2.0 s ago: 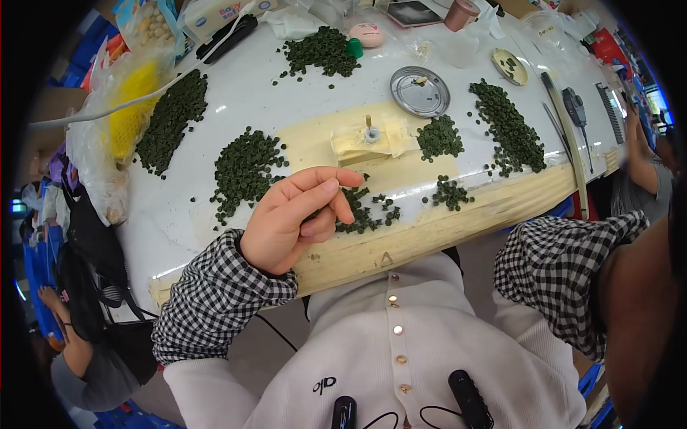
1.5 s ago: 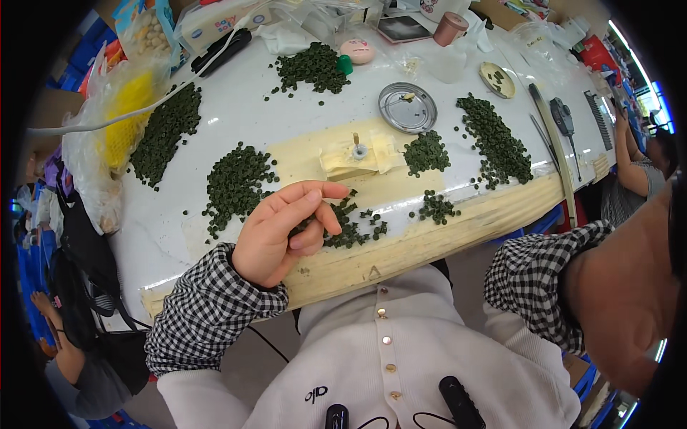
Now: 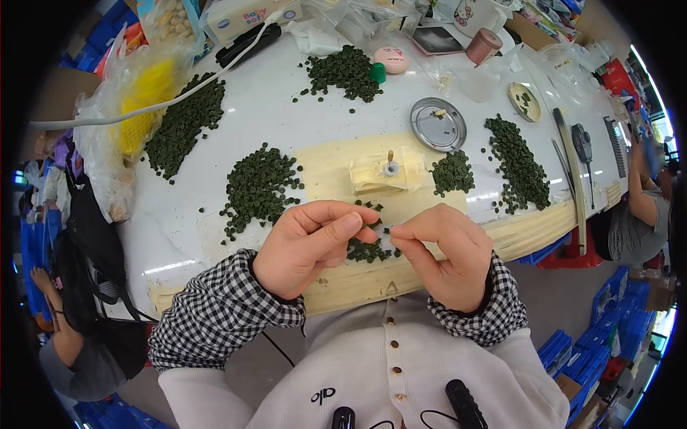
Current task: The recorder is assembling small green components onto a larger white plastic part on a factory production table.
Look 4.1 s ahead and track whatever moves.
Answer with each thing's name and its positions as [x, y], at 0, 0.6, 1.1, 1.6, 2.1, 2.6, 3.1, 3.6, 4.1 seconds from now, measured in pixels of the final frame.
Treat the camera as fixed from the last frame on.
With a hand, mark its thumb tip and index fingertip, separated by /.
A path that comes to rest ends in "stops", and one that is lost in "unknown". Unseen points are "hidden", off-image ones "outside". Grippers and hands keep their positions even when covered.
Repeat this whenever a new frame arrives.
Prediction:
small dark green component: [389, 231] [388, 226] [381, 227] [376, 227] [371, 228] [370, 228] [368, 221] stops
left hand: [349, 218]/[371, 217] [353, 225]/[368, 216] [360, 236]/[369, 222] [362, 240]/[368, 226] [357, 234]/[366, 225] stops
right hand: [399, 240]/[402, 228] [396, 233]/[390, 218] [394, 235]/[389, 222] [389, 233]/[389, 223] [383, 238]/[385, 224] [382, 250]/[381, 233] [385, 245]/[378, 220] stops

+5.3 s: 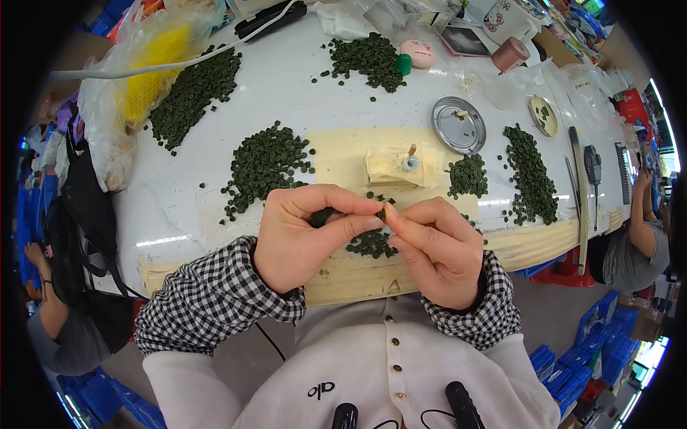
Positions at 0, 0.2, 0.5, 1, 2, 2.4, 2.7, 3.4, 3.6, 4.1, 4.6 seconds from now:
needle applicator with tan handle: [412, 151] [412, 151] [412, 151] [412, 151] [417, 186] [409, 190] [445, 160] [414, 151] stops
small dark green component: [381, 214] [380, 213] [382, 211] [376, 210] [377, 209] [376, 209] [376, 209] [373, 207] [370, 203] [371, 204] [371, 213]
right hand: [394, 242]/[387, 211] [395, 240]/[388, 208] [398, 238]/[393, 207] [428, 217]/[427, 194] [413, 190]/[415, 182] [408, 193]/[409, 186] [444, 161]/[441, 158] [432, 156]/[436, 139] [429, 196]/[428, 173] [395, 232]/[385, 199] [392, 240]/[379, 207]

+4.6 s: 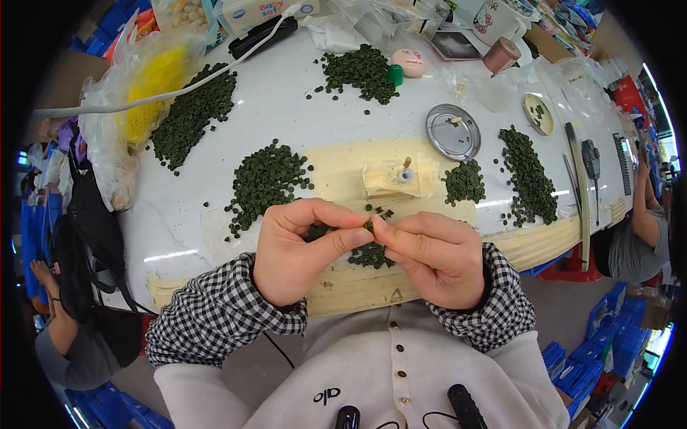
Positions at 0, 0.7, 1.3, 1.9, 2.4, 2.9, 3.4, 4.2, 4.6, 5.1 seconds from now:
small dark green component: [369, 225] [373, 216] [374, 219] [455, 207] hidden hidden hidden hidden hidden hidden
left hand: [359, 238]/[362, 223] [357, 227]/[364, 211] [355, 232]/[365, 216] [368, 244]/[370, 230] [365, 236]/[374, 221] [363, 228]/[388, 225] [364, 225]/[391, 237] [367, 234]/[383, 244] [364, 228]/[380, 226] [359, 221]/[380, 213]
right hand: [391, 251]/[376, 220] [395, 243]/[382, 212] [397, 244]/[380, 214] [462, 223]/[462, 210] [455, 238]/[460, 233] [446, 227]/[448, 223] [448, 228]/[446, 217] [417, 234]/[406, 216] [417, 234]/[408, 216] [415, 236]/[410, 221]

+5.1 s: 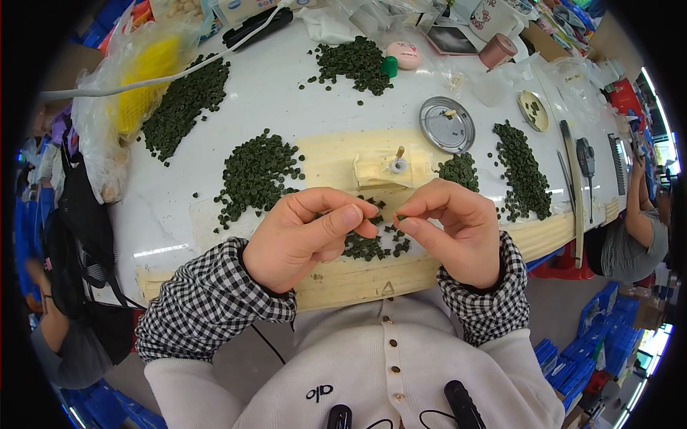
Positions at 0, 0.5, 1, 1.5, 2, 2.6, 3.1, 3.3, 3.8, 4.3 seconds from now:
small dark green component: [401, 217] [397, 220] [388, 222] [378, 226] [376, 224] [369, 215] [369, 214] [367, 215] [366, 215] [367, 208]
left hand: [349, 212]/[371, 204] [358, 224]/[371, 210] [362, 228]/[369, 214] [366, 238]/[369, 224] [363, 236]/[361, 224] [359, 226]/[358, 212] [356, 226]/[359, 211] [355, 226]/[358, 212] [356, 226]/[359, 211] [351, 224]/[351, 212]
right hand: [407, 228]/[401, 213] [405, 229]/[401, 217] [397, 230]/[395, 215] [391, 230]/[389, 218] [392, 232]/[386, 218] [387, 239]/[375, 215] [390, 236]/[377, 211] [387, 237]/[375, 213] [385, 239]/[372, 215] [396, 225]/[389, 200]

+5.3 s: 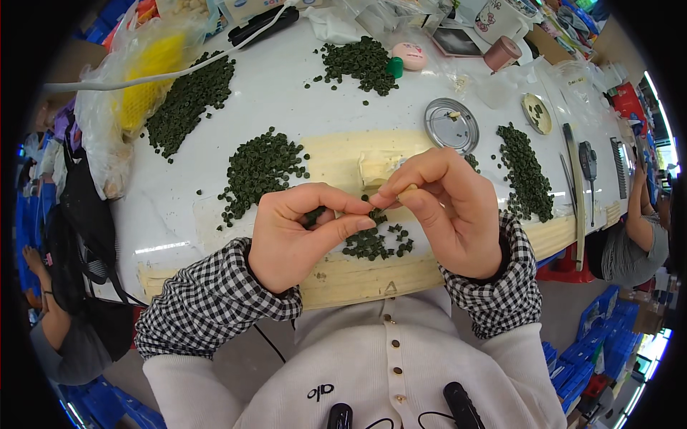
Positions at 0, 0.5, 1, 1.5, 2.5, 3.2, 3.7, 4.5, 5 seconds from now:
needle applicator with tan handle: [406, 192] [428, 150] [406, 154] stops
small dark green component: [372, 213] [371, 213] [367, 204] [369, 212] [446, 194] hidden hidden hidden hidden
small dark green component: hidden hidden hidden hidden hidden [427, 212] [408, 210] [408, 213] [404, 217]
left hand: [363, 226]/[364, 211] [361, 226]/[364, 212] [356, 217]/[356, 205] [357, 221]/[363, 208] [366, 237]/[363, 228] [356, 207]/[378, 218] [361, 212]/[386, 217] [353, 209]/[371, 203] [359, 225]/[369, 211]
right hand: [403, 194]/[401, 186] [427, 156]/[435, 150] [412, 213]/[407, 192] [396, 234]/[378, 207] [458, 207]/[457, 193] [438, 219]/[435, 209] [410, 223]/[402, 200] [411, 227]/[400, 202] [408, 230]/[398, 205]

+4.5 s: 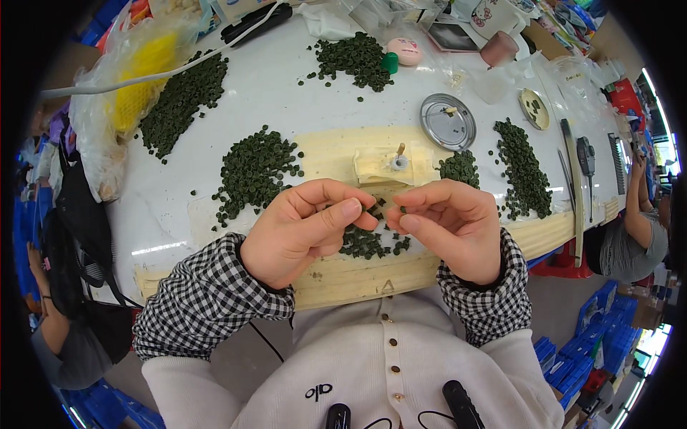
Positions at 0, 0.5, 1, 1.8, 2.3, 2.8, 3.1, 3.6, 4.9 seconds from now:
needle applicator with tan handle: [401, 150] [401, 150] [401, 150] [401, 150] [401, 150] [401, 150] [401, 150] [401, 150] [395, 194]
small dark green component: [404, 210] [400, 214] [378, 222] [369, 207] [367, 205] [367, 209] [365, 205] [364, 204] [370, 210]
left hand: [347, 207]/[365, 201] [354, 223]/[364, 209] [365, 233]/[361, 217] [356, 222]/[356, 208] [352, 218]/[358, 205] [354, 220]/[357, 206] [354, 219]/[354, 204] [350, 220]/[349, 206] [358, 224]/[359, 208]
right hand: [407, 225]/[395, 199] [404, 228]/[393, 202] [391, 231]/[384, 214] [389, 231]/[377, 203] [388, 232]/[373, 204] [387, 230]/[372, 210] [388, 232]/[374, 205] [417, 165]/[424, 141] [392, 196]/[397, 184]

